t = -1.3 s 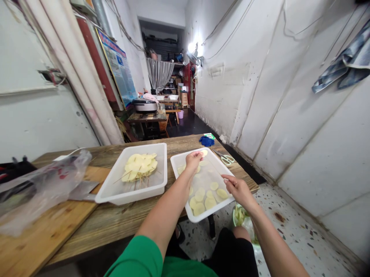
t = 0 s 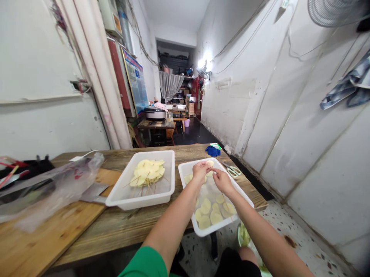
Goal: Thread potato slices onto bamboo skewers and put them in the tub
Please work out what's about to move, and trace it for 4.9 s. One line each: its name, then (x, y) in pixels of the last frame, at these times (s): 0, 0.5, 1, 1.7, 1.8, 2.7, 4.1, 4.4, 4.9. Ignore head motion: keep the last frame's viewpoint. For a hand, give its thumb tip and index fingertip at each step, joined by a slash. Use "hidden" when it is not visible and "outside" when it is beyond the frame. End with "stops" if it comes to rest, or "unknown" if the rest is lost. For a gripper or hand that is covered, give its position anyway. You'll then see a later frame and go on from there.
left hand: (212, 162)/(209, 162) (212, 163)/(209, 165) (211, 165)/(208, 166) (214, 166)/(212, 167) stops
right hand: (214, 173)/(210, 169) (214, 176)/(209, 170) (214, 179)/(210, 171) (215, 172)/(214, 173) (216, 171)/(217, 174) (213, 173)/(214, 175) stops

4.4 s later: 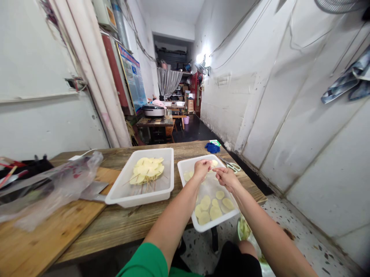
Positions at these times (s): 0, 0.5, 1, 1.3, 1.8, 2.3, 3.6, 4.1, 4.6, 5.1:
bamboo skewer: (223, 175) (222, 175) (223, 176) (229, 175) (289, 224) (283, 213) (236, 208) (237, 207) (239, 213) (236, 216)
small potato slice: (214, 163) (214, 163) (215, 164) (220, 165) (279, 190) hidden hidden hidden hidden hidden
round potato slice: (220, 195) (220, 195) (220, 195) (220, 195) (220, 195) (220, 195) (220, 168) stops
left hand: (212, 161)/(213, 163) (213, 162)/(212, 165) (214, 165)/(212, 164) (219, 163)/(218, 164) (224, 188)/(222, 191) (220, 199)/(223, 190) (218, 166)/(218, 166) (218, 166)/(219, 166) stops
right hand: (214, 169)/(213, 171) (214, 168)/(213, 172) (214, 167)/(213, 172) (218, 163)/(221, 168) (279, 188)/(278, 193) (281, 186)/(276, 185) (222, 178)/(219, 181) (223, 179)/(220, 180) (224, 180)/(221, 181) (223, 177)/(223, 184)

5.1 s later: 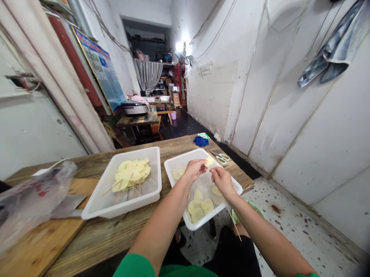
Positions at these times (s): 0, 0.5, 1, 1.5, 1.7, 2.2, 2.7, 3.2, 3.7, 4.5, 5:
bamboo skewer: (227, 205) (226, 205) (217, 183) (223, 189) (217, 182) (213, 176) (214, 166) (216, 165) (224, 165) (219, 166) (213, 173)
round potato slice: (209, 162) (211, 164) (203, 158) (212, 162) (201, 156) (198, 159) (212, 160) (212, 161) (225, 157) (218, 159) (211, 169)
oval potato slice: (216, 191) (216, 191) (216, 191) (216, 191) (216, 191) (216, 191) (216, 191) (216, 191) (216, 191) (205, 163) (196, 157)
left hand: (208, 161)/(207, 162) (211, 164)/(208, 164) (201, 158)/(200, 158) (210, 162)/(208, 162) (202, 155)/(201, 156) (200, 152)/(202, 154) (205, 152)/(211, 156) (212, 159)/(210, 159) (216, 167)/(216, 167) (209, 167)/(207, 164) (195, 157)/(195, 153)
right hand: (212, 170)/(212, 177) (213, 170)/(213, 178) (210, 173)/(209, 178) (212, 168)/(211, 174) (210, 170)/(210, 175) (208, 174)/(206, 177) (213, 168)/(211, 171) (216, 168)/(212, 170) (223, 164)/(221, 166) (218, 166)/(218, 168) (214, 176)/(212, 179)

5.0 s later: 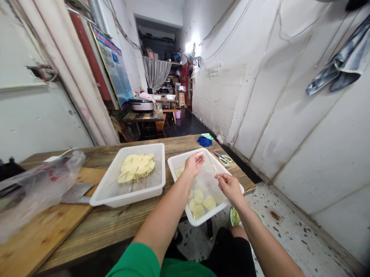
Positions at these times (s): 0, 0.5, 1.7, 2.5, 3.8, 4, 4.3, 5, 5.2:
oval potato slice: (200, 156) (197, 153) (200, 152) (200, 156) (208, 160) (210, 159) (205, 160) stops
left hand: (198, 156)/(199, 152) (197, 153)/(192, 148) (201, 152)/(198, 151) (198, 153)/(196, 154) (208, 158)/(206, 158) (208, 158)/(207, 160) (205, 158)/(203, 160) (202, 157)/(200, 158) (202, 158)/(200, 158)
right hand: (217, 176)/(214, 178) (216, 179)/(213, 181) (215, 178)/(213, 183) (215, 179)/(211, 183) (217, 177)/(212, 176) (217, 177)/(212, 174) (216, 178)/(211, 176) (220, 185)/(216, 181) (223, 185)/(218, 181)

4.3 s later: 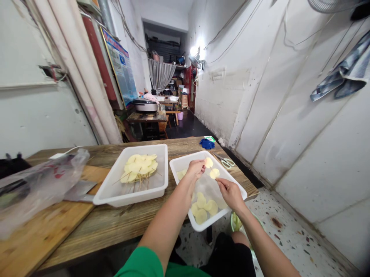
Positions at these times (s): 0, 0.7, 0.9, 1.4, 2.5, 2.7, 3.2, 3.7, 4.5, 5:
bamboo skewer: (217, 178) (219, 183) (221, 183) (223, 182) (215, 178) (216, 178) (216, 179) (220, 178) (226, 175) (228, 172)
round potato slice: (214, 174) (217, 179) (219, 179) (220, 178) (213, 171) (213, 172) (213, 171) (216, 171) (224, 170) (227, 175)
oval potato slice: (208, 162) (207, 161) (208, 161) (209, 162) (208, 161) (210, 163) (209, 162) (214, 163) (222, 163) (231, 167)
left hand: (208, 160)/(206, 162) (205, 160)/(203, 160) (205, 161)/(204, 160) (206, 162)/(203, 161) (209, 157)/(211, 157) (213, 159)/(212, 159) (210, 155)/(212, 155) (213, 158)/(216, 159) (225, 173)/(222, 173) (226, 176)/(227, 176)
right hand: (219, 182)/(214, 179) (223, 188)/(219, 184) (226, 189)/(221, 184) (227, 187)/(222, 183) (216, 179)/(211, 181) (217, 180)/(212, 182) (217, 179)/(213, 182) (219, 178)/(214, 179) (224, 174)/(221, 178) (225, 172)/(225, 173)

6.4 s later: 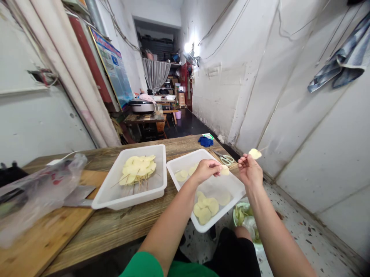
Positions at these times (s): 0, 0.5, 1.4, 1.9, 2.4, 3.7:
bamboo skewer: (245, 158) (235, 183) (232, 190) (232, 187) stops
round potato slice: (224, 170) (216, 161) (218, 163) (219, 163) (224, 167) (221, 163)
oval potato slice: (255, 154) (232, 179) (229, 184) stops
left hand: (226, 169)/(224, 171) (217, 157)/(215, 159) (218, 161)/(218, 160) (221, 164)/(221, 163) (224, 166)/(224, 165) (219, 162)/(219, 163)
right hand: (250, 152)/(247, 154) (235, 183)/(233, 189) (231, 189)/(228, 196) (231, 187)/(227, 194) stops

